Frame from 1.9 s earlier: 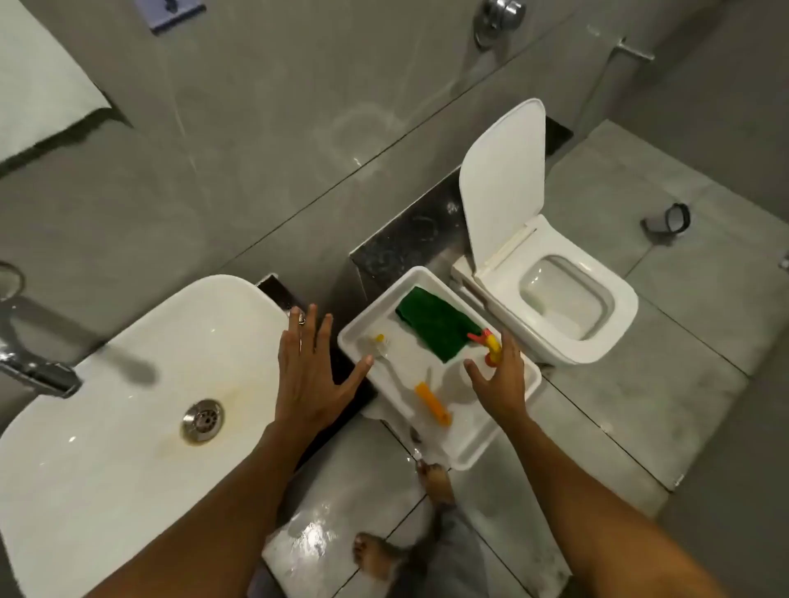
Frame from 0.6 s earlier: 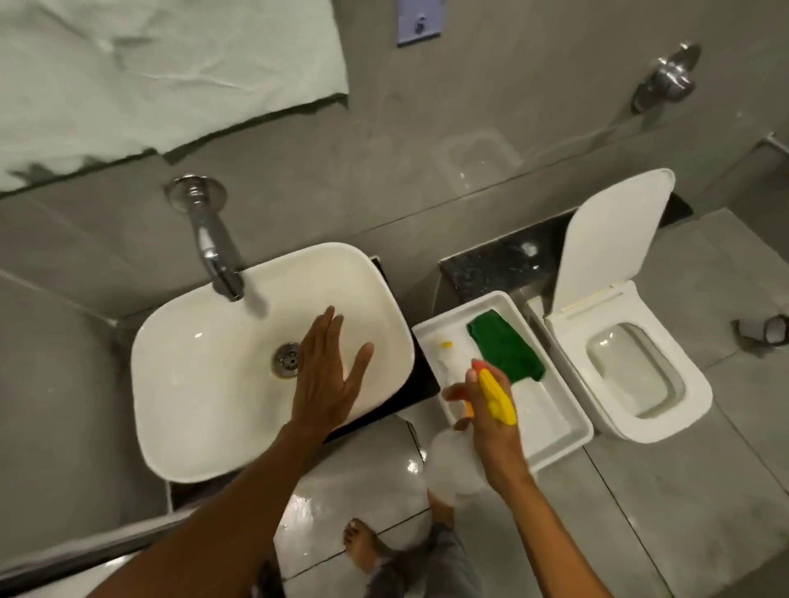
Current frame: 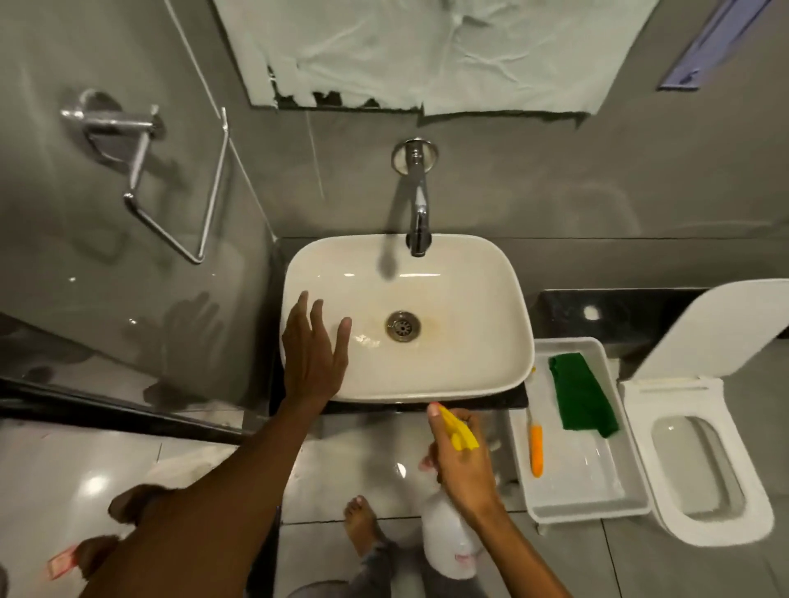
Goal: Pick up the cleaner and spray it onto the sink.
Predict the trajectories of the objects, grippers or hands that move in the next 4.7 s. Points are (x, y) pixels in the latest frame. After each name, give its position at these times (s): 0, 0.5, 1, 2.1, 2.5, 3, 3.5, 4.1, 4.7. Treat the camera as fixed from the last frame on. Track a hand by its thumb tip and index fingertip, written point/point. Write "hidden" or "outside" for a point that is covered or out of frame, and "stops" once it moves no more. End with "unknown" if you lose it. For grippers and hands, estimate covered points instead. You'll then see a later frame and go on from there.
spray bottle with yellow and red trigger: (451, 508) (431, 492) (448, 483) (471, 493) (439, 505) (450, 494) (468, 487) stops
left hand: (344, 322)/(320, 305) (328, 317)/(312, 310) (331, 316)/(315, 310) stops
right hand: (437, 408)/(441, 420) (413, 382)/(415, 400) (438, 379)/(439, 392) (486, 391)/(469, 405) (435, 393)/(429, 409) (458, 387)/(447, 403) (488, 387)/(472, 395) (495, 392)/(482, 393) (490, 389)/(477, 399)

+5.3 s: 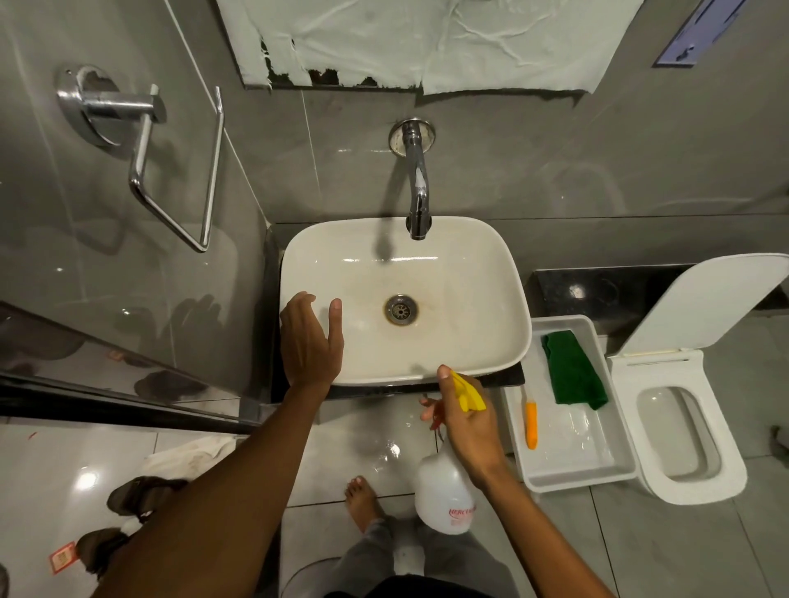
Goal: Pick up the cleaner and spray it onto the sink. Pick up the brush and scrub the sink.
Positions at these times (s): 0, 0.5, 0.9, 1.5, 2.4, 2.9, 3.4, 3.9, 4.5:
spray bottle with yellow and red trigger: (445, 469) (447, 468) (508, 435) (599, 415) (590, 425) stops
white brush with orange handle: (529, 399) (529, 399) (529, 399) (529, 399) (529, 399) (603, 367) (704, 352) (488, 325) (422, 297)
left hand: (334, 303)/(317, 301) (336, 302)/(318, 300) (390, 315)/(363, 300) (564, 353)/(548, 306) (556, 343)/(540, 309) (556, 342)/(538, 309) (492, 327)/(467, 281) (316, 308)/(290, 282) (312, 308)/(312, 282)
right hand: (448, 370)/(439, 382) (455, 368)/(446, 379) (545, 366)/(535, 359) (633, 382)/(632, 378) (571, 421)/(574, 439) (542, 402)/(540, 409) (591, 372)/(574, 386) (483, 346)/(489, 340) (449, 341)/(458, 328)

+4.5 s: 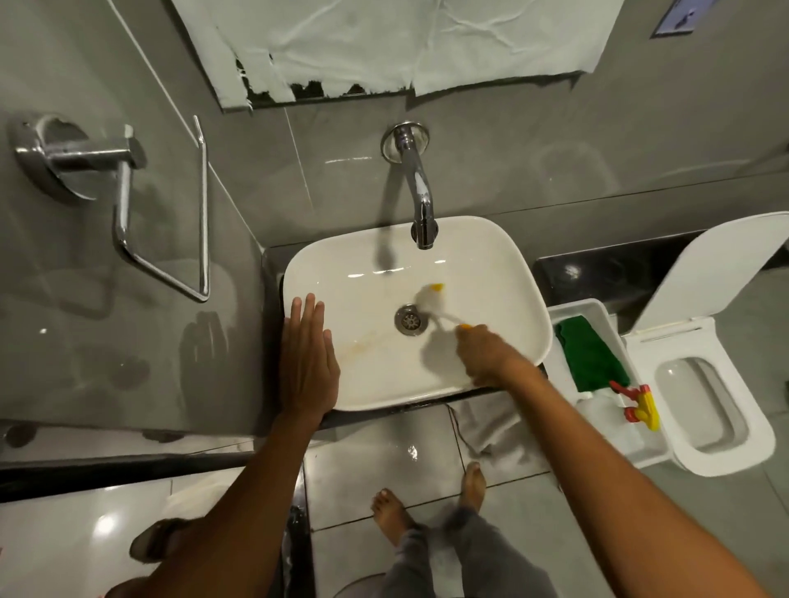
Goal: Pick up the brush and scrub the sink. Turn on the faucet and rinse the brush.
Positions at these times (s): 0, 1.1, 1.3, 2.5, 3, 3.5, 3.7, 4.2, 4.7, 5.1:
white brush with orange handle: (454, 321) (497, 346) (386, 406) (444, 354) (450, 346) (447, 353) (452, 347) (458, 353) (470, 362) (465, 361)
left hand: (321, 333)/(317, 306) (314, 338)/(316, 309) (315, 337)/(313, 310) (467, 219)/(419, 247) (443, 225)/(421, 233) (440, 232)/(420, 247) (444, 233)/(426, 217) (440, 237)/(428, 227) (438, 236)/(431, 231) (433, 239)/(429, 232)
right hand: (470, 349)/(475, 333) (501, 376)/(498, 368) (408, 427)/(404, 427) (445, 369)/(453, 379) (451, 359)/(461, 372) (451, 364)/(459, 376) (468, 352)/(452, 374) (479, 360)/(458, 380) (485, 373)/(471, 382) (473, 368)/(465, 393)

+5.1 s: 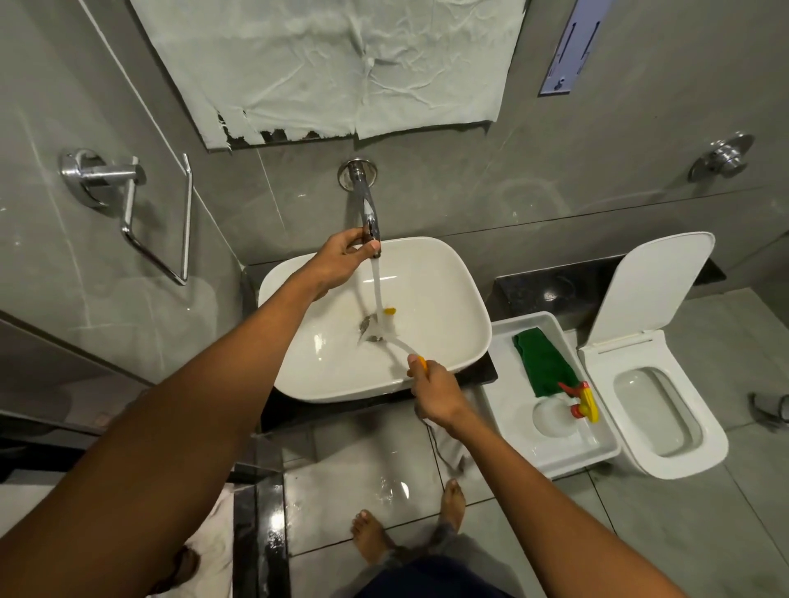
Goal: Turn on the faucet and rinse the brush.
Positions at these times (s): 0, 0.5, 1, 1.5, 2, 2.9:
white brush with orange handle: (408, 350) (408, 349) (407, 340) (407, 348) (426, 346) (521, 377)
left hand: (377, 248)/(377, 244) (381, 246)/(378, 243) (382, 238)/(362, 244) (382, 237)/(361, 244) (380, 253)/(359, 266) (517, 324)/(487, 290)
right hand: (414, 355)/(411, 380) (417, 352)/(407, 374) (406, 345)/(410, 366) (408, 354)/(414, 373) (425, 354)/(430, 374) (528, 384)/(523, 398)

